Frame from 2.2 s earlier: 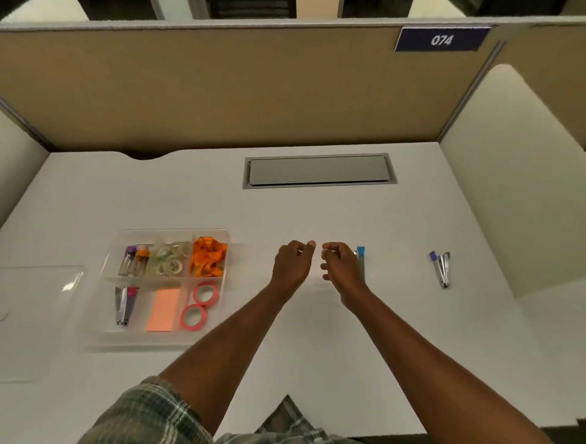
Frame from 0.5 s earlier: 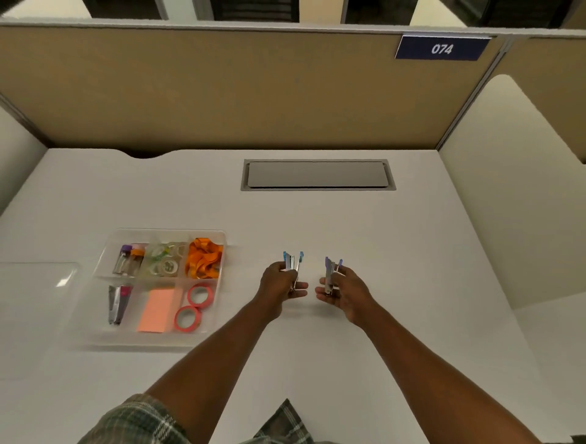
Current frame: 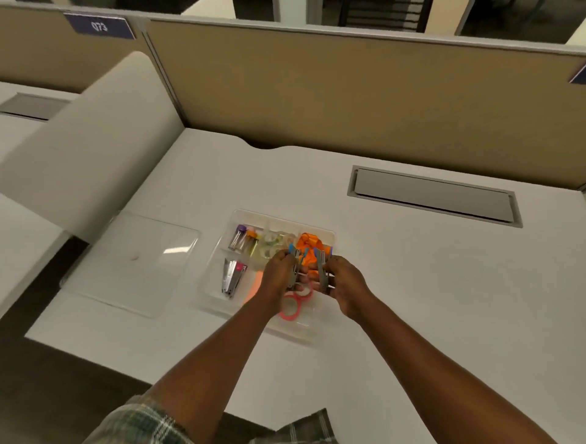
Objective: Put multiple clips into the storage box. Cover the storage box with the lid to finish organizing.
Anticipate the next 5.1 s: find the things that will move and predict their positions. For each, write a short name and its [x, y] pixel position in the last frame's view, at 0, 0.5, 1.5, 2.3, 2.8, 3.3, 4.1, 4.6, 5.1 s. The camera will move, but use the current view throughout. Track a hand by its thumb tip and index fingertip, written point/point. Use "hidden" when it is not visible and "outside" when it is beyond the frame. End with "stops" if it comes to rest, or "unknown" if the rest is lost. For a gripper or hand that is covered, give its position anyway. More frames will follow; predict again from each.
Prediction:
small metal stapler clip with light blue tip: [296, 263] [227, 263] [290, 286] stops
small metal stapler clip with purple tip: [322, 270] [244, 266] [305, 290] stops
clear compartment storage box: [270, 273] [270, 273] [278, 270] [342, 274] stops
clear plastic lid: [134, 262] [134, 262] [134, 262] [134, 262] [134, 262] [142, 262] [263, 175] [340, 178] [343, 259]
left hand: [290, 263]/[300, 260] [219, 260]/[219, 254] [225, 275]/[217, 265] [279, 283]/[277, 271] [216, 276]/[209, 269] [171, 286]/[170, 278] [241, 221]/[238, 217] [309, 210]/[300, 184] [294, 262]/[293, 242]
right hand: [320, 267]/[313, 261] [236, 266]/[243, 255] [315, 275]/[327, 253] [385, 292]/[406, 273] [273, 290]/[282, 256] [248, 300]/[255, 268] [270, 264]/[282, 236] [405, 224]/[426, 211] [409, 281]/[416, 275]

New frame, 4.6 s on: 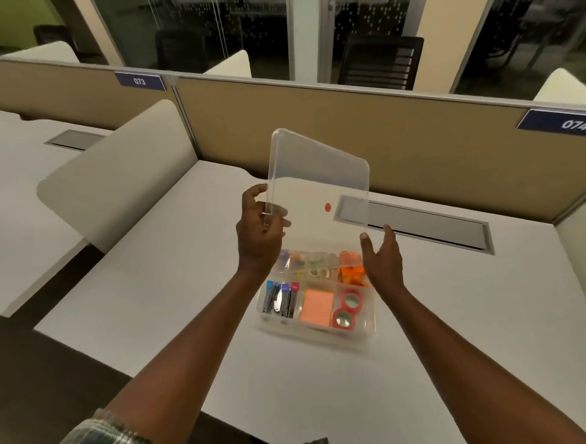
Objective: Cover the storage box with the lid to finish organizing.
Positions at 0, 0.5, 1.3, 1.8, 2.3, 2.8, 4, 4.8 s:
clear compartment storage box: [319, 291] [319, 291] [319, 291] [319, 291] [319, 291] [319, 291] [319, 291] [298, 283]
clear plastic lid: [320, 201] [327, 275] [319, 279] [319, 277] [319, 279] [320, 281] [320, 278] [297, 275]
left hand: [276, 216]/[270, 195] [273, 270]/[274, 253] [263, 274]/[267, 264] [296, 294]/[278, 268] [316, 308]/[294, 275] [308, 269]/[292, 240] [306, 295]/[283, 261] [260, 282]/[238, 269]
right hand: [366, 237]/[388, 229] [377, 293]/[387, 290] [375, 298]/[372, 299] [348, 299]/[371, 283] [323, 306]/[356, 283] [334, 272]/[361, 253] [340, 293]/[364, 269] [329, 294]/[354, 283]

